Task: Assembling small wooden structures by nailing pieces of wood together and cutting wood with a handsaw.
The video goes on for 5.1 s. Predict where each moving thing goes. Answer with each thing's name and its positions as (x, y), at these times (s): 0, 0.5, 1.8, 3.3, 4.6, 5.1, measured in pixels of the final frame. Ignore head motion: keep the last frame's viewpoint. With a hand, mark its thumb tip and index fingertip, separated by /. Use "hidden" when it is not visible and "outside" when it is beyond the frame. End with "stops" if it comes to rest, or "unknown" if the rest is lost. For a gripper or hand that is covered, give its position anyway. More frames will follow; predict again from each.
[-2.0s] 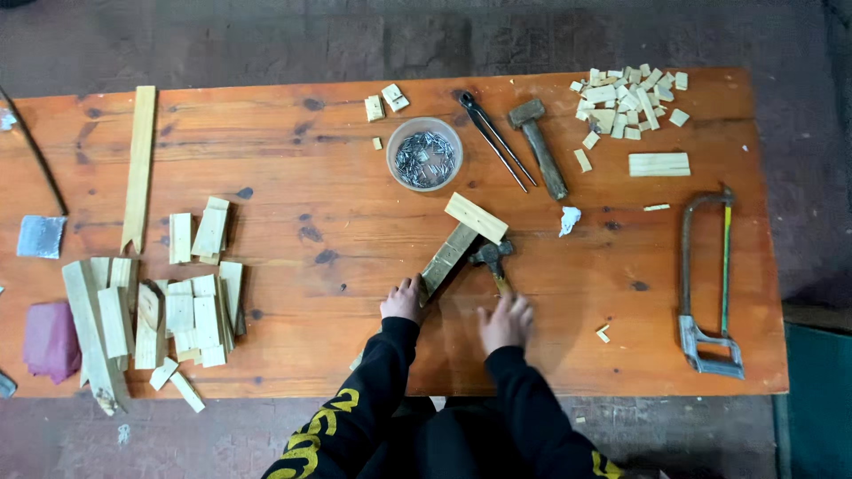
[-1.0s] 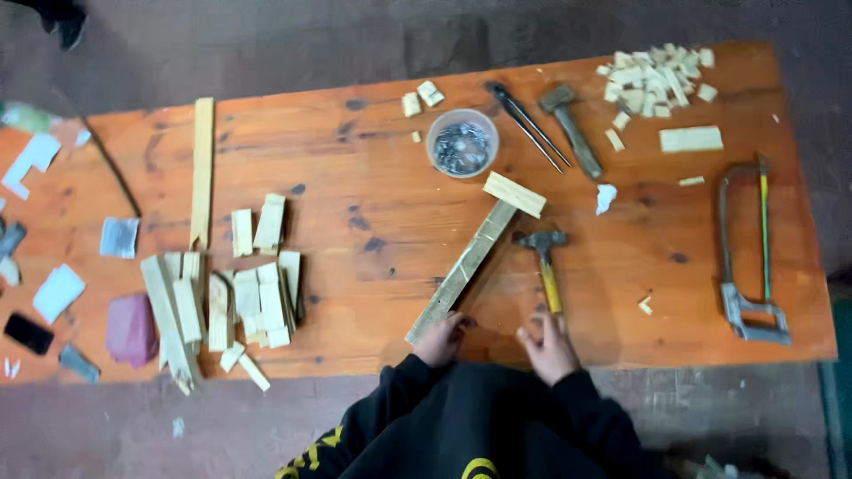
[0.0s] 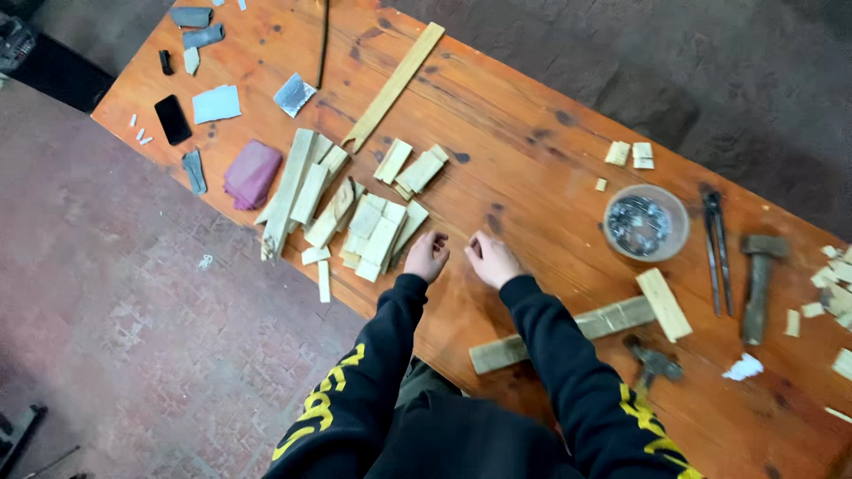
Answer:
small flat wooden slat: (419, 172) (431, 169) (632, 401) outside outside outside
left hand: (447, 251)/(446, 239) (432, 195)/(419, 169) (603, 403)/(619, 385) outside outside outside
right hand: (467, 249)/(472, 246) (434, 181)/(441, 162) (667, 429)/(671, 422) outside outside outside

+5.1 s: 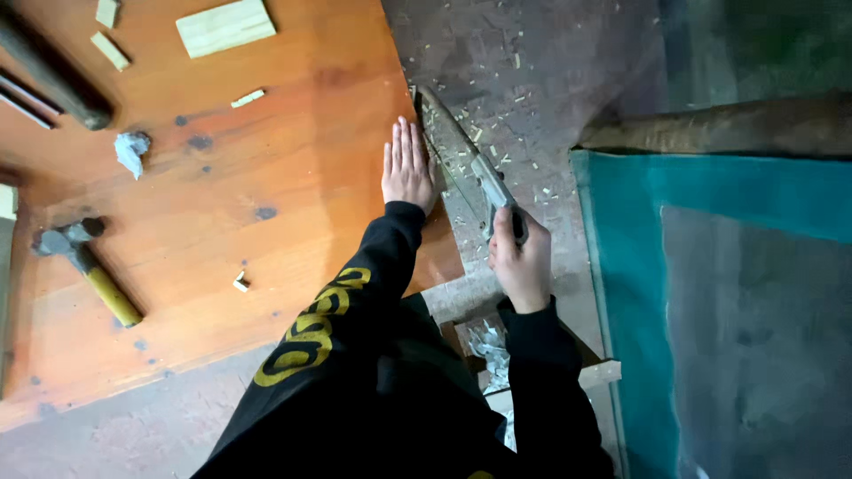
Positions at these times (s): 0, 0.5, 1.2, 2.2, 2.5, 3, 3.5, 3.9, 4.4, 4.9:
hacksaw with grey handle: (469, 166) (449, 150) (444, 151) (429, 113) (443, 136) (437, 136) (443, 143) (447, 137) (452, 146) (492, 150)
right hand: (503, 209)/(496, 243) (488, 191)/(481, 231) (488, 177)/(484, 227) (448, 127)/(447, 160) (476, 146)/(475, 192) (478, 156)/(477, 199) (481, 174)/(479, 217) (492, 180)/(487, 223) (485, 193)/(480, 231) (492, 191)/(488, 218)

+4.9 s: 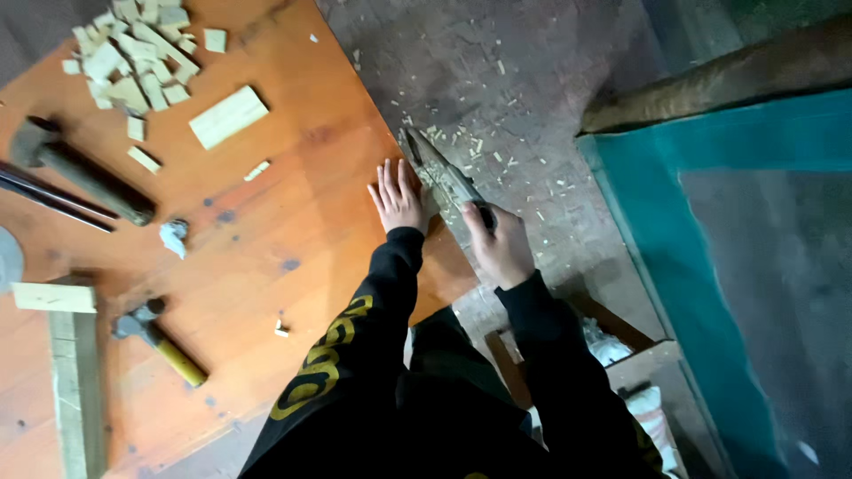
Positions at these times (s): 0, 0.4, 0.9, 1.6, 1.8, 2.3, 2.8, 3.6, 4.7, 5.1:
hacksaw with grey handle: (443, 176) (500, 228) (521, 261) (467, 212) (455, 207) (450, 216) (443, 206) (419, 190) (412, 194) (423, 198)
left hand: (428, 183)/(400, 159) (369, 257)/(383, 258) (363, 287)/(343, 322) (418, 235)/(413, 211) (422, 222)/(426, 204) (418, 216)/(424, 206) (416, 215)/(425, 207) (419, 208)/(425, 200) stops
right hand: (465, 207)/(471, 231) (512, 292)/(513, 297) (526, 335)/(521, 337) (491, 257)/(495, 288) (486, 254)/(491, 287) (485, 258)/(494, 293) (480, 241)/(488, 286) (442, 191)/(452, 228) (439, 214)/(450, 252) (461, 218)/(467, 264)

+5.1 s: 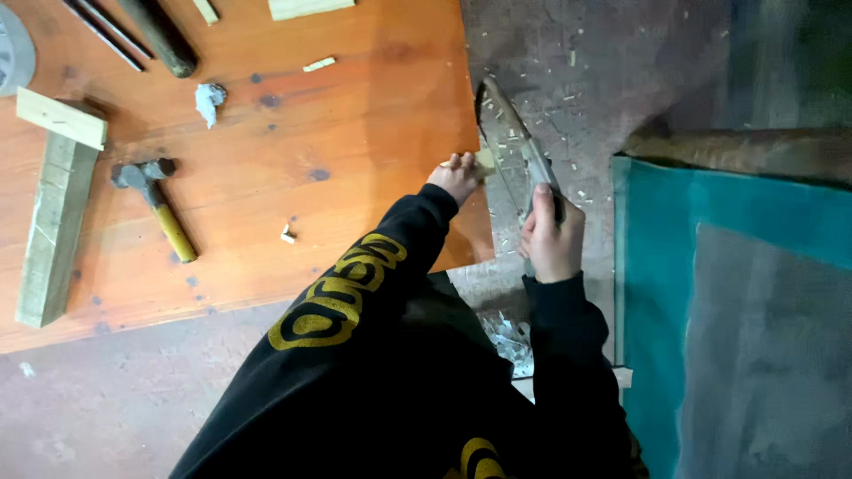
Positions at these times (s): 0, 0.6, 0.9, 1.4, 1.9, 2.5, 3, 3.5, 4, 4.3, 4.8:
hacksaw with grey handle: (511, 149) (501, 113) (508, 117) (519, 148) (511, 146) (515, 143) (518, 143) (523, 147) (495, 117) (497, 116) (508, 140)
right hand: (542, 183)/(527, 230) (510, 126)/(506, 159) (531, 108)/(528, 145) (548, 160)/(543, 203) (536, 175)/(531, 215) (542, 176)/(532, 218) (542, 180)/(533, 218) (553, 176)/(541, 224) (510, 120)/(507, 153) (511, 119)/(502, 156) (537, 140)/(529, 186)

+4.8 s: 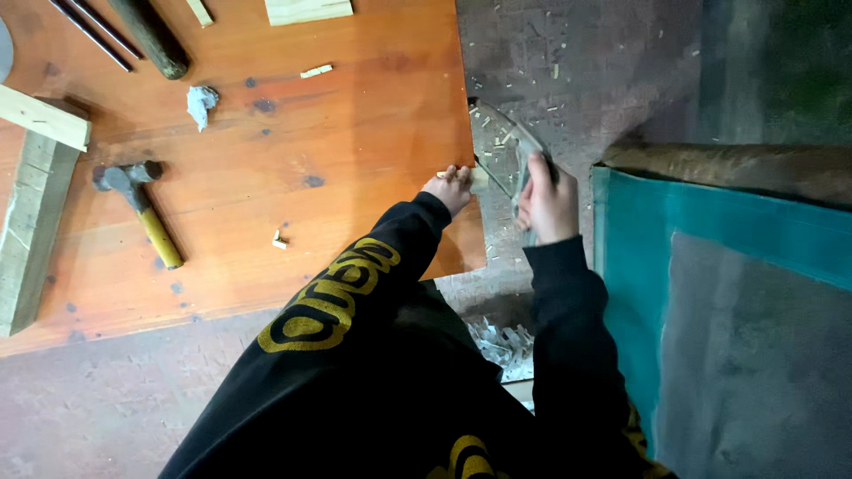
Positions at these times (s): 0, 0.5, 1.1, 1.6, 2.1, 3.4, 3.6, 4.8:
hacksaw with grey handle: (507, 152) (513, 155) (513, 156) (496, 131) (511, 145) (492, 128) (495, 135) (502, 151)
left hand: (466, 184)/(470, 176) (463, 182)/(470, 177) (460, 184)/(466, 186) (462, 183)/(466, 179) (467, 182)/(472, 172) (475, 191)/(468, 181) (459, 189)/(468, 182) (468, 149)/(448, 123)
right hand: (535, 153)/(527, 197) (542, 191)/(531, 230) (536, 188)/(527, 228) (511, 150)/(502, 182) (533, 163)/(525, 200) (503, 155)/(491, 171) (506, 161)/(499, 181) (520, 183)/(511, 220)

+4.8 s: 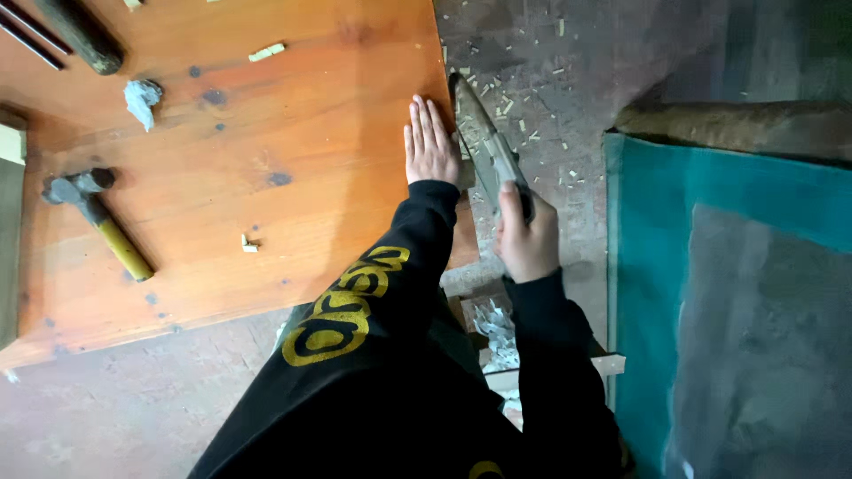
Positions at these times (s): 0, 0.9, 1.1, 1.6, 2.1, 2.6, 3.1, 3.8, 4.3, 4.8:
hacksaw with grey handle: (483, 141) (474, 117) (485, 144) (475, 129) (470, 121) (482, 140) (481, 122) (515, 141) (482, 114) (506, 144)
right hand: (506, 179)/(499, 223) (490, 144)/(481, 177) (505, 177)/(495, 219) (494, 154)/(485, 180) (484, 135)/(479, 152) (502, 169)/(492, 215) (487, 136)/(486, 171) (518, 164)/(514, 209) (479, 120)/(473, 148) (513, 167)/(508, 210)

